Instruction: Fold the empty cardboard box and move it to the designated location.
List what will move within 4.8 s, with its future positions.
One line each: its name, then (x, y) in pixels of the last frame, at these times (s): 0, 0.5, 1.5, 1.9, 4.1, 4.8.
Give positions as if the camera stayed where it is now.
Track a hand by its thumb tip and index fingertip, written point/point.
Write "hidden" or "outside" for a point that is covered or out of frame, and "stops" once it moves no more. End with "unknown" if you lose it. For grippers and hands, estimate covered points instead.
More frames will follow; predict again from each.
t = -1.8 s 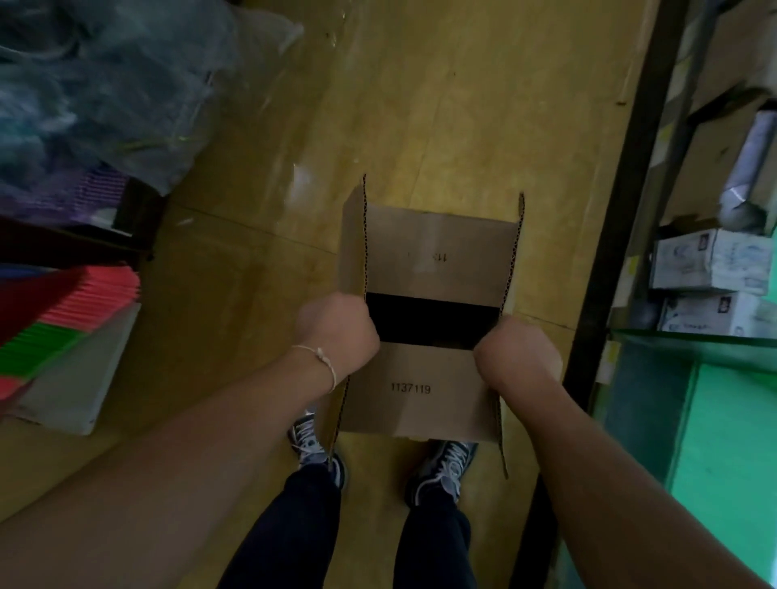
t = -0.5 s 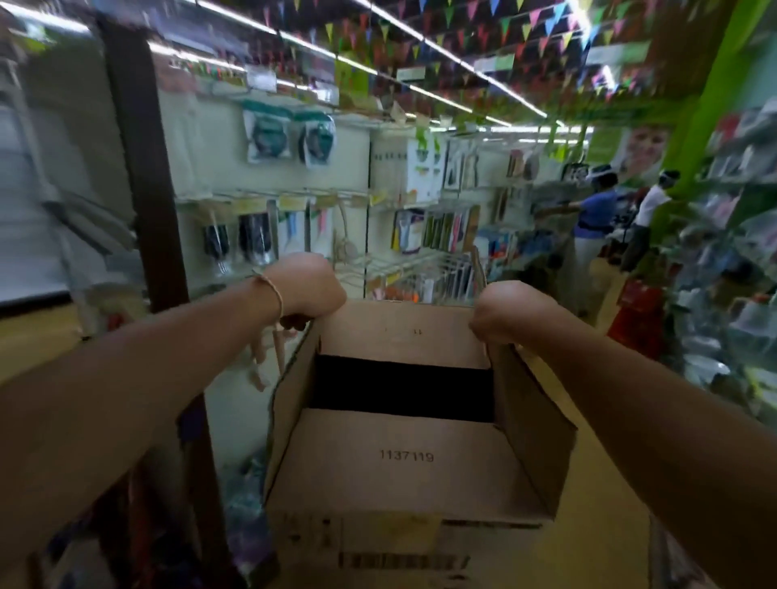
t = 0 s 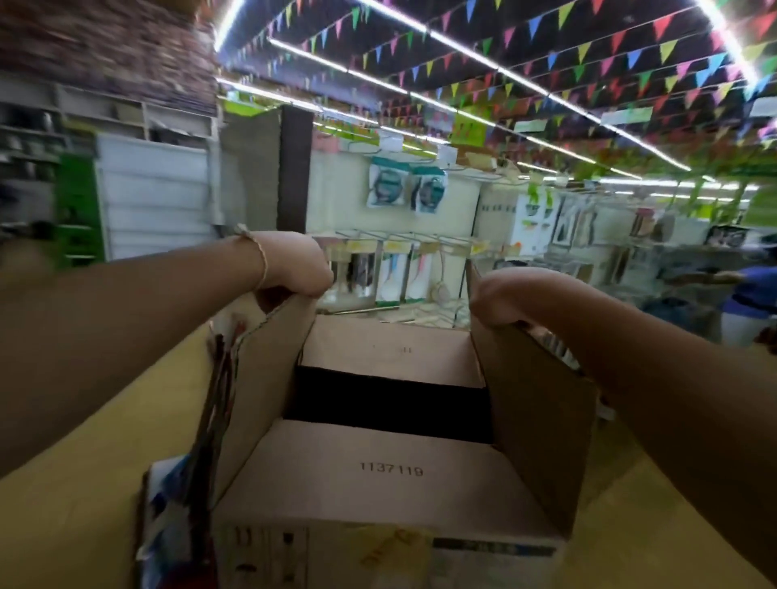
brown cardboard box: (395, 443) (108, 470) hidden hidden outside outside
left hand: (316, 281)/(307, 296) outside unknown
right hand: (493, 308)/(494, 328) (210, 297)/(211, 304) outside outside outside outside

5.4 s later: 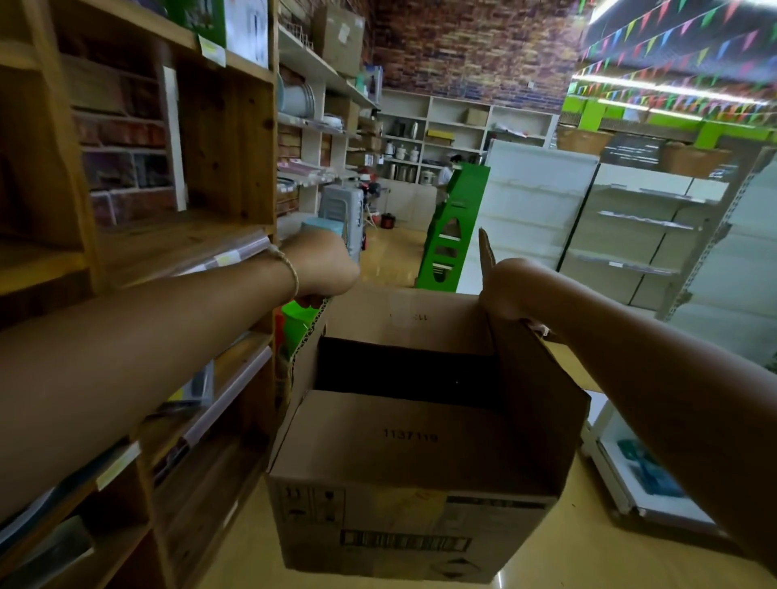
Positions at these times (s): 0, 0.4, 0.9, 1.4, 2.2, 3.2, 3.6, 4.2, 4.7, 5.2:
brown cardboard box: (413, 423) (372, 334) (377, 307) (412, 283) (394, 309) (359, 423) (347, 464) (337, 490) (335, 505) (336, 502)
left hand: (344, 266)/(334, 279) (325, 223)/(319, 236) (336, 218)/(332, 231) (373, 212)/(369, 220) (373, 252)/(368, 253) (342, 406)/(341, 407) (326, 455)/(323, 456) (313, 484)/(313, 487) (325, 518)/(322, 520) (322, 517)/(322, 518)
right hand: (495, 298)/(503, 307) (442, 248)/(453, 254) (435, 233)/(443, 237) (460, 228)/(460, 228) (426, 262)/(430, 268) (386, 417)/(385, 418) (374, 471)/(371, 471) (360, 499)/(357, 501) (338, 522)/(345, 516) (343, 529)/(347, 507)

